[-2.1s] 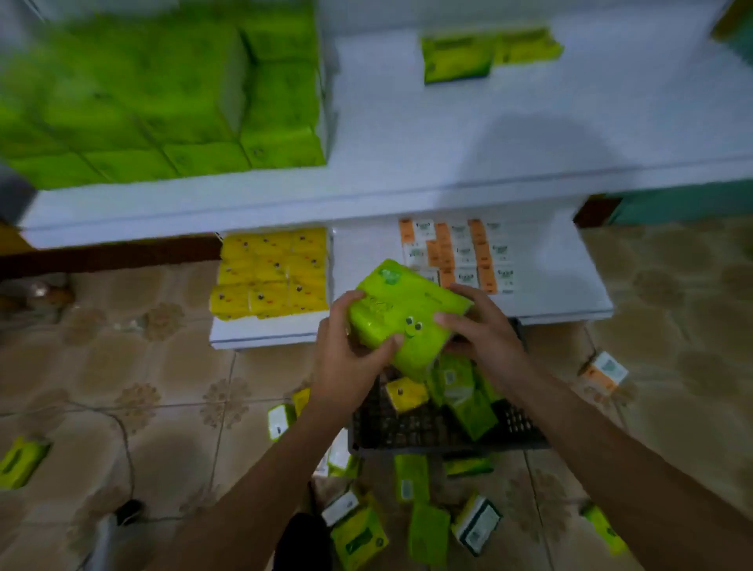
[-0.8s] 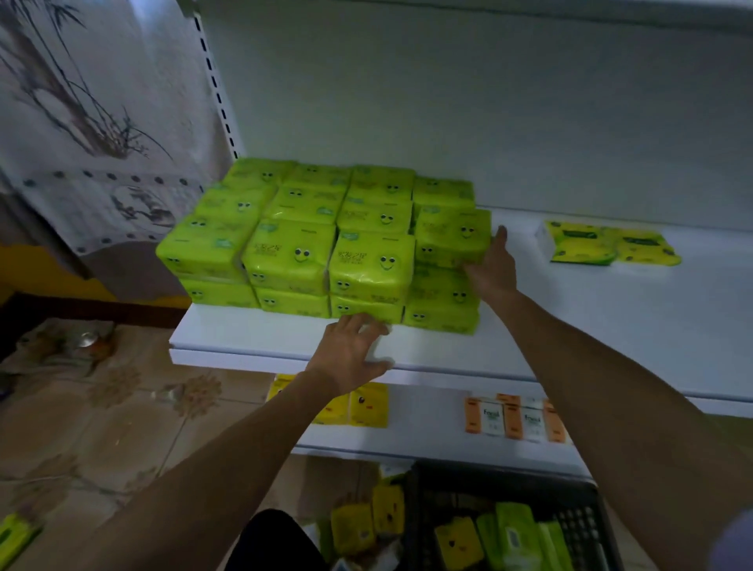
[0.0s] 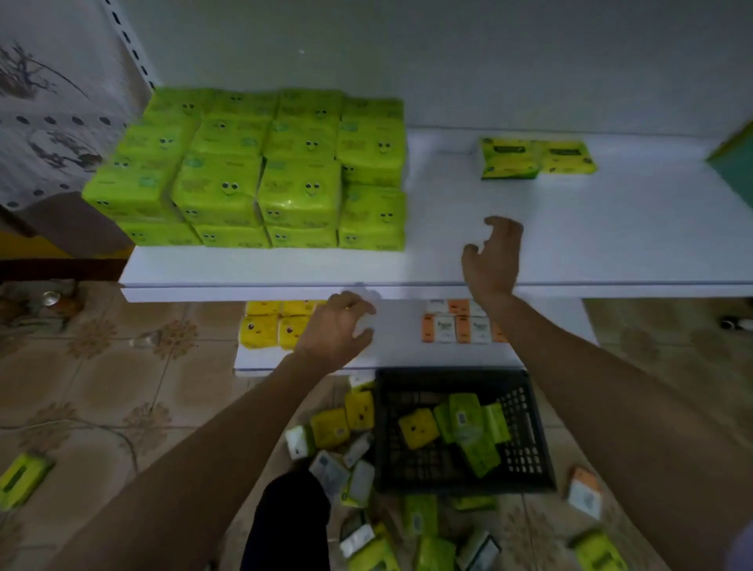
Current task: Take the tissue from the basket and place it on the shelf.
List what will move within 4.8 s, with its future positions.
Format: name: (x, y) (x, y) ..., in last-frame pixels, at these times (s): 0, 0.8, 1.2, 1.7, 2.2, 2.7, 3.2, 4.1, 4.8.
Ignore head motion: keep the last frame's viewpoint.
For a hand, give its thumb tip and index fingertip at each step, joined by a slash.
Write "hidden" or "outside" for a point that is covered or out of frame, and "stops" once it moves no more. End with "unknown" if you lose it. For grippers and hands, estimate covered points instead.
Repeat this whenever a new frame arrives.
green smiley tissue pack: (466, 418) (466, 418) (469, 417) (475, 428) (554, 370) (464, 246) (400, 213) (378, 197) (378, 197)
left hand: (370, 332)/(368, 317) (428, 457)/(426, 452) (431, 440)/(429, 435) (473, 415)/(461, 391) (557, 365)/(533, 318) (475, 266)/(443, 196) (337, 286)/(318, 254) (355, 331)/(350, 309) (437, 474)/(430, 454)
right hand: (474, 248)/(483, 224) (486, 443)/(494, 444) (472, 424)/(480, 429) (477, 447)/(489, 428) (565, 401)/(579, 354) (475, 275)/(493, 221) (405, 236)/(421, 190) (447, 241)/(464, 220) (497, 468)/(506, 455)

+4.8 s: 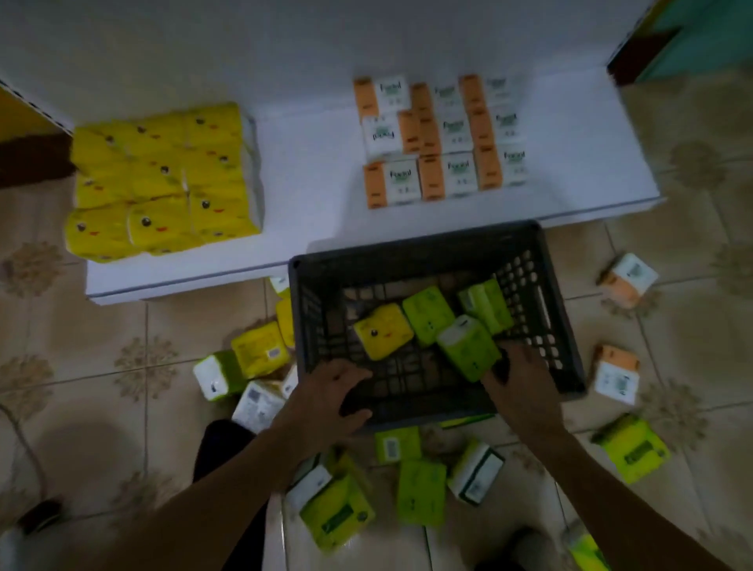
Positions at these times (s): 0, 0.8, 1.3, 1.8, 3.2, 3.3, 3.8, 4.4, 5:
green smiley tissue pack: (468, 346) (467, 343) (442, 268) hidden hidden hidden hidden hidden hidden
left hand: (373, 409)/(370, 373) (462, 354)/(447, 320) (418, 295)/(405, 269) unknown
right hand: (482, 375)/(496, 352) (488, 344)/(489, 342) (405, 329)/(470, 233) unknown

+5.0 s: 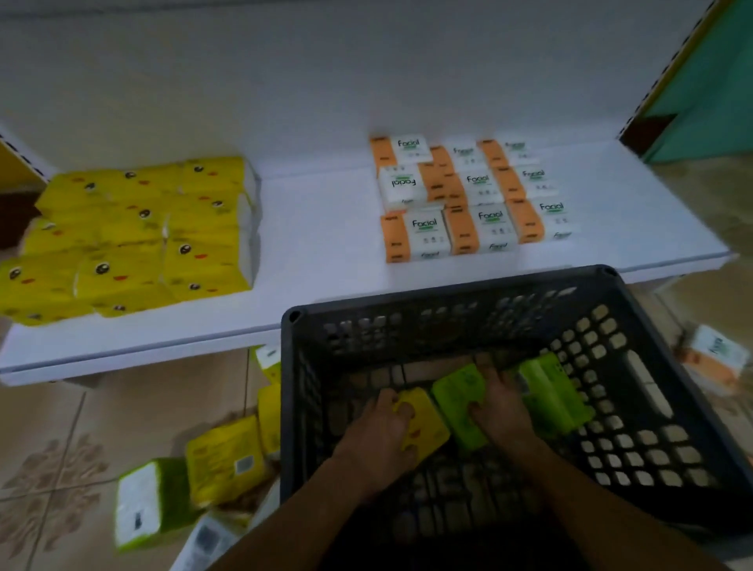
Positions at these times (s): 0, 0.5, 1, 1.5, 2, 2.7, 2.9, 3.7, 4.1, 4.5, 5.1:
green smiley tissue pack: (462, 404) (475, 376) outside hidden hidden hidden hidden hidden hidden hidden hidden
green smiley tissue pack: (554, 394) (554, 394) (554, 394) (554, 394) (554, 394) (554, 394) (554, 394) (554, 394) (554, 394) (534, 375) (475, 397)
left hand: (415, 440)/(409, 406) (424, 431)/(418, 385) unknown
right hand: (465, 408)/(483, 359) (469, 398)/(498, 354) unknown

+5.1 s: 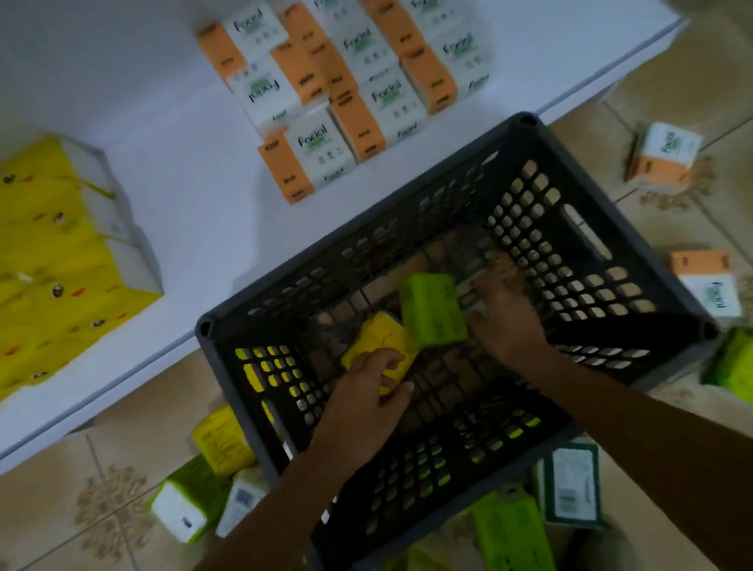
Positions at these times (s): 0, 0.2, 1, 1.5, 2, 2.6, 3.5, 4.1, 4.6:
green smiley tissue pack: (432, 310) (438, 310) (393, 351) hidden hidden hidden hidden hidden hidden
left hand: (408, 383)/(408, 357) (402, 377)/(402, 356) (424, 424)/(352, 334) unknown
right hand: (472, 312)/(479, 279) (473, 328)/(503, 293) (382, 375)/(440, 320) unknown

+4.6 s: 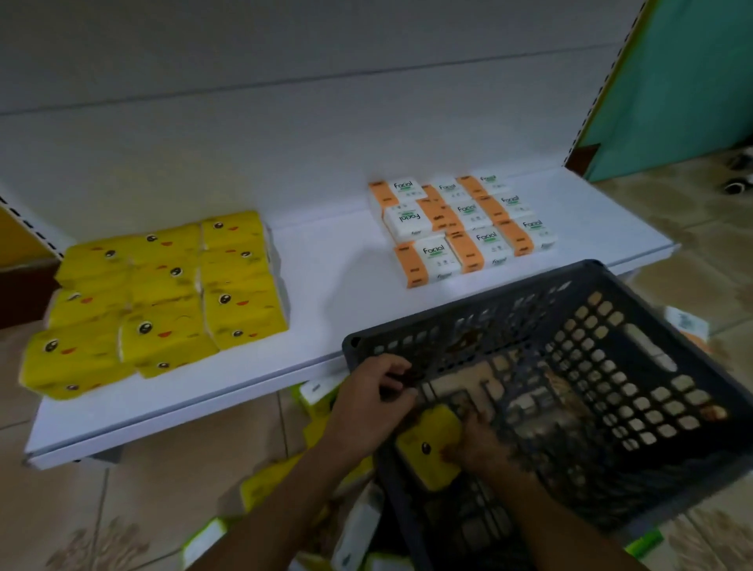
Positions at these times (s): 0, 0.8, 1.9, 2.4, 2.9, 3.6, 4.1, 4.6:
yellow winking-face tissue pack: (432, 446) (448, 365) (229, 304) (208, 311) (130, 328) (76, 261) (93, 243) (85, 245)
left hand: (410, 391)/(410, 367) (448, 410)/(408, 328) (203, 352)/(171, 290) (186, 352)/(151, 312) (102, 360)/(78, 322) (66, 411)/(35, 375) (61, 392)/(39, 360) (85, 363)/(93, 337)
right hand: (440, 450)/(471, 401) (468, 347)/(486, 320) (225, 352)/(273, 251) (206, 350)/(245, 271) (123, 371)/(151, 305) (80, 282)/(85, 241) (94, 260)/(111, 222) (170, 294)/(160, 281)

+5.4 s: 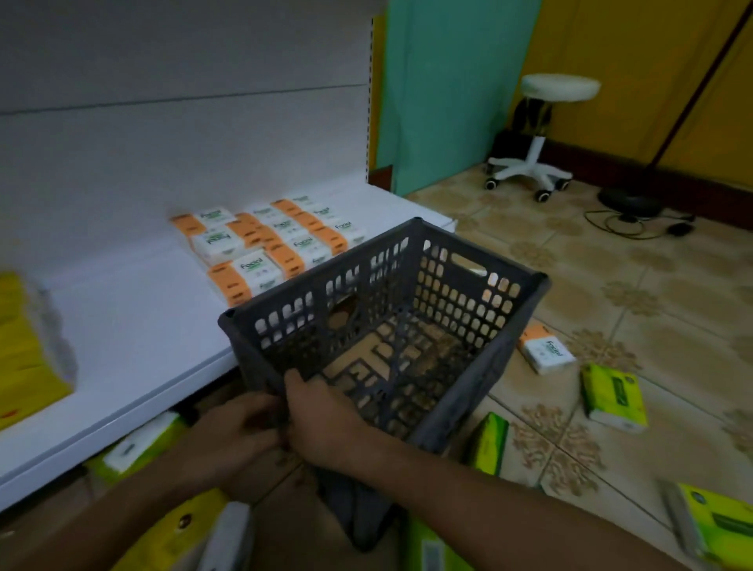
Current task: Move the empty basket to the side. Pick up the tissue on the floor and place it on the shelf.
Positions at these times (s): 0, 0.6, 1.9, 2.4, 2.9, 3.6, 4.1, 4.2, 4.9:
black plastic basket: (388, 353) (446, 319) (391, 341) stops
yellow winking-face tissue pack: (182, 527) (182, 527) (222, 538) (215, 480) (108, 353) outside outside outside outside
left hand: (281, 443)/(304, 412) (219, 463)/(222, 447) outside (203, 526)/(177, 484) (74, 394)/(48, 362) outside outside outside (27, 561)/(55, 523)
right hand: (286, 411)/(288, 388) (353, 354)/(351, 327) (231, 538)/(215, 474) (236, 511)/(233, 441) (115, 412)/(142, 318) outside outside outside (151, 427)/(163, 415)

